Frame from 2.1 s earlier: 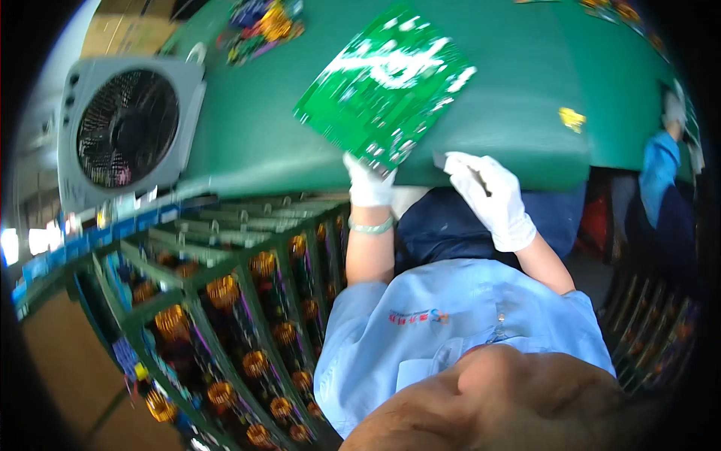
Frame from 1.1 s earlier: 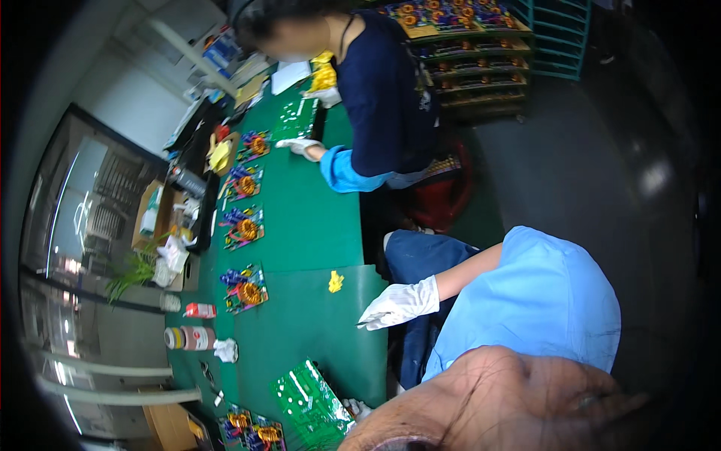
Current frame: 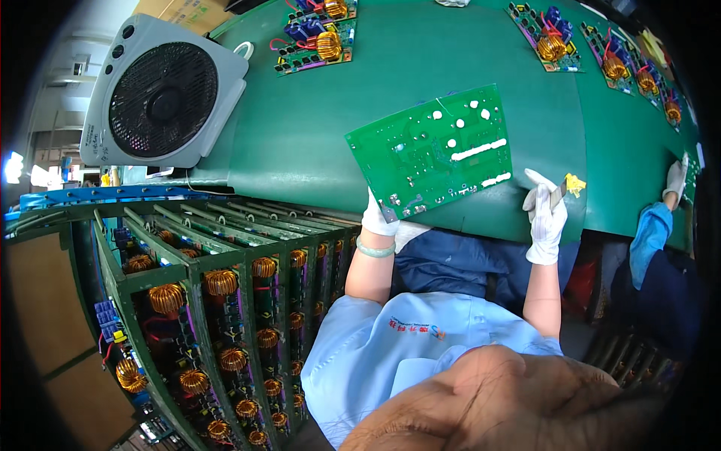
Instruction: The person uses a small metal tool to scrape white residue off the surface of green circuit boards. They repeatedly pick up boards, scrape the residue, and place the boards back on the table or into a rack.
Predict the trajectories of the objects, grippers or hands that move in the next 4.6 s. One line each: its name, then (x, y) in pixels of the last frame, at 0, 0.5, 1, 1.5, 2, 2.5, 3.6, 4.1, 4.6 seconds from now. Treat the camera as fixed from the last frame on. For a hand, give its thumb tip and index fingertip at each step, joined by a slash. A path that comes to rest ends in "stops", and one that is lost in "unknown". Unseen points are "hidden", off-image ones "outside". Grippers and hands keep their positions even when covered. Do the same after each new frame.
green circuit board with coil and capacitors: (431, 152) (424, 148) (422, 157) (418, 162) (418, 162) (420, 161) (419, 162) (424, 163) (437, 160)
small metal scraper blade: (558, 195) (545, 194) (544, 191) (498, 163) (493, 158) (497, 152) (507, 151) (568, 142) (536, 159)
left hand: (375, 156)/(397, 145) (372, 161)/(392, 151) (368, 162)/(387, 152) (370, 160)/(389, 151) (369, 160)/(387, 152) (368, 162)/(386, 154) (371, 164)/(388, 157) stops
right hand: (540, 184)/(529, 174) (524, 187)/(521, 173) (530, 185)/(534, 159) (502, 188)/(516, 168) (497, 183)/(513, 166) (504, 177)/(513, 160) (511, 175)/(522, 158) (562, 149)/(567, 138) (533, 169)/(534, 156)

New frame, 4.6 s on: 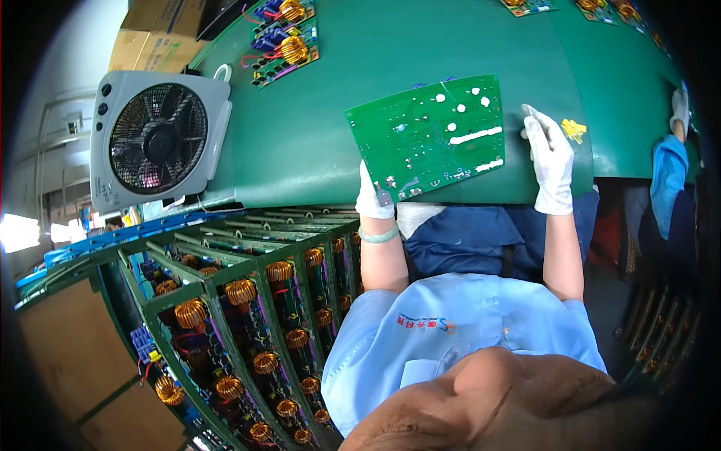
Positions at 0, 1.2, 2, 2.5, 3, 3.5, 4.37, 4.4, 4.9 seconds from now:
green circuit board with coil and capacitors: (428, 135) (429, 137) (428, 139) (423, 137) (418, 136) (409, 140) (307, 138) (298, 140) (349, 145)
left hand: (367, 157)/(381, 144) (368, 154)/(383, 143) (369, 152)/(383, 142) (366, 152)/(380, 141) (366, 152)/(379, 143) (364, 148)/(376, 141) (307, 168)/(310, 162) (300, 171)/(301, 164) (352, 173)/(320, 166)

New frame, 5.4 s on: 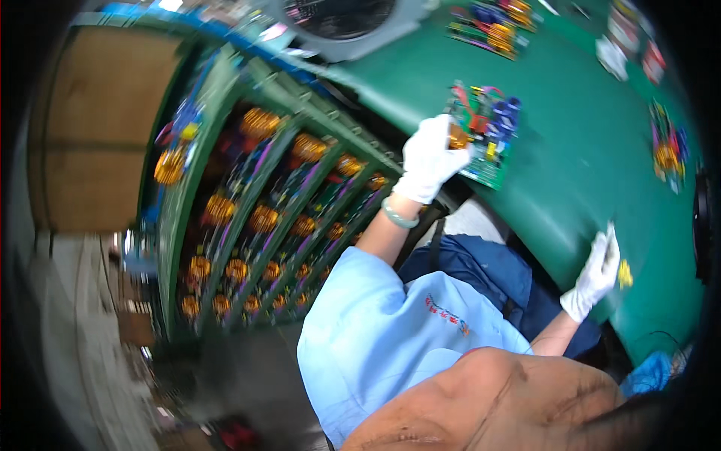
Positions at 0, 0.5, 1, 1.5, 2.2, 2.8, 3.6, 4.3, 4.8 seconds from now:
green circuit board with coil and capacitors: (482, 133) (219, 175) (166, 212) (162, 228) (162, 228) hidden hidden hidden hidden
green circuit board with coil and capacitors: (668, 147) (668, 147) (668, 147) (668, 147) (668, 147) (668, 147) (597, 199) (555, 165) (558, 173)
small metal scraper blade: (611, 230) (621, 210) (619, 205) (621, 211) (614, 235) (615, 253) (630, 284) (579, 176) (612, 236)
left hand: (471, 149)/(455, 128) (224, 185)/(186, 201) (166, 220)/(150, 232) (298, 124)/(293, 114) (547, 159)/(547, 147) (641, 177)/(651, 155) (557, 187)/(575, 180) (535, 185)/(549, 179) (513, 166)/(520, 168)
right hand: (601, 237)/(609, 228) (614, 222)/(620, 211) (612, 218)/(619, 209) (614, 222)/(620, 212) (610, 248)/(616, 229) (611, 267)/(606, 241) (618, 297)/(623, 268) (569, 189)/(575, 174) (590, 232)/(589, 224)

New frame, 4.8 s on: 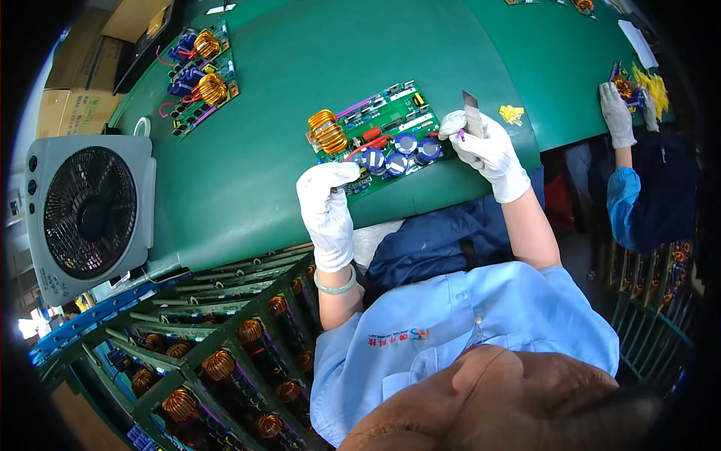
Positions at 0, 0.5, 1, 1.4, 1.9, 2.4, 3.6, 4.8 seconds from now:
green circuit board with coil and capacitors: (377, 138) (376, 140) (379, 144) (410, 180) (413, 181) (410, 177) (416, 182) (403, 172)
small metal scraper blade: (472, 112) (483, 122) (485, 99) (381, 106) (365, 118) (387, 112) (393, 137) (419, 110)
left hand: (338, 183)/(345, 175) (346, 181)/(350, 174) (360, 144)/(335, 104) (380, 170)/(360, 135) (388, 174)/(364, 136) (383, 175)/(359, 136) (376, 182)/(352, 143) (355, 164)/(351, 133)
right hand: (453, 135)/(443, 129) (466, 143)/(455, 135) (468, 114)/(454, 106) (393, 133)/(397, 123) (384, 142)/(393, 118) (405, 137)/(426, 114) (422, 165)/(429, 137) (439, 142)/(437, 128)

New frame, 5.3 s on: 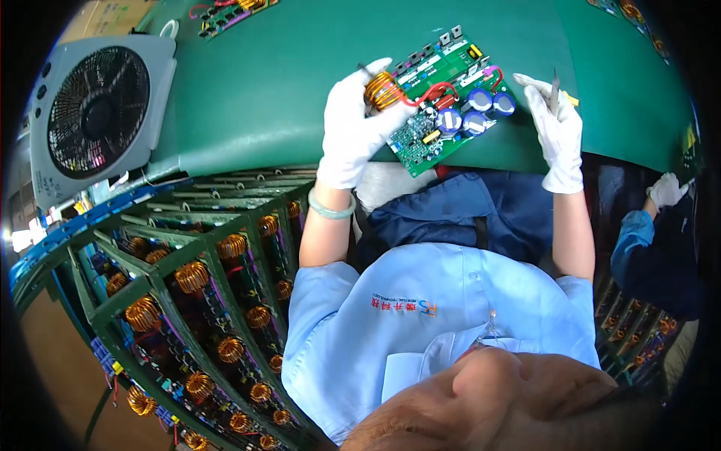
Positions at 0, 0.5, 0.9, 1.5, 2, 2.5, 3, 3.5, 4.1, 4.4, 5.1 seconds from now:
green circuit board with coil and capacitors: (442, 101) (449, 103) (444, 88) (373, 50) (381, 54) (403, 60) stops
small metal scraper blade: (555, 90) (554, 100) (567, 100) (570, 106) (451, 109) (425, 126) (424, 126) (426, 127) (449, 99) (428, 129) (424, 127)
left hand: (409, 105)/(388, 74) (412, 122)/(418, 96) (407, 91)/(398, 73) (340, 83)/(372, 66) (338, 72)/(375, 58) (350, 79)/(384, 67) (368, 83)/(389, 73) (365, 79)/(390, 72) (365, 76)/(390, 68) (361, 80)/(385, 71) (357, 81)/(382, 71)
right hand: (526, 90)/(519, 78) (525, 98)/(519, 87) (538, 93)/(528, 83) (541, 98)/(531, 88) (463, 119)/(458, 106) (435, 146)/(439, 124) (437, 144)/(442, 125) (439, 145)/(444, 126) (451, 118)/(454, 98) (437, 147)/(444, 130) (431, 146)/(439, 130)

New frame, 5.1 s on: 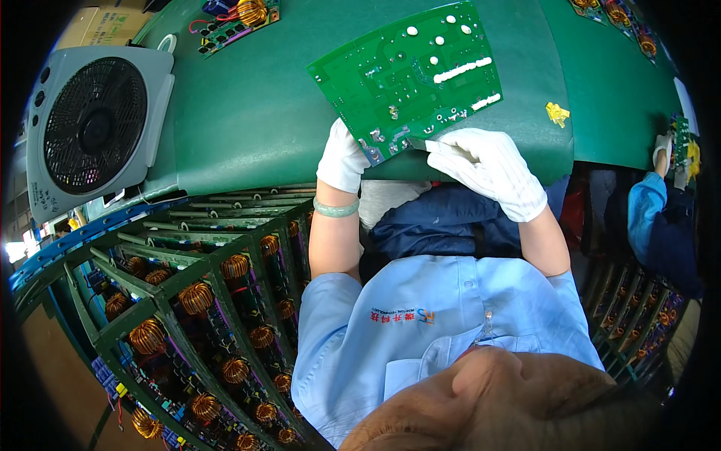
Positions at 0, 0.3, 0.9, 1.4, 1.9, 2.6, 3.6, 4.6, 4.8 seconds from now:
green circuit board with coil and capacitors: (408, 81) (407, 81) (386, 81) (379, 83) (383, 83) (387, 81) (392, 84) (393, 89) (393, 91)
small metal scraper blade: (426, 145) (441, 137) (578, 136) (561, 125) (563, 125) (522, 96) (521, 95) (519, 97) hidden
left hand: (359, 100)/(383, 90) (352, 100)/(386, 89) (328, 107)/(350, 92) (327, 105)/(349, 90) (327, 107)/(349, 91) (331, 106)/(356, 89) (342, 98)/(367, 82) (344, 101)/(370, 87) (343, 102)/(368, 89)
right hand: (434, 164)/(440, 148) (444, 156)/(449, 138) (576, 139)/(572, 153) (565, 132)/(566, 157) (571, 132)/(569, 156) (510, 114)/(512, 100) stops

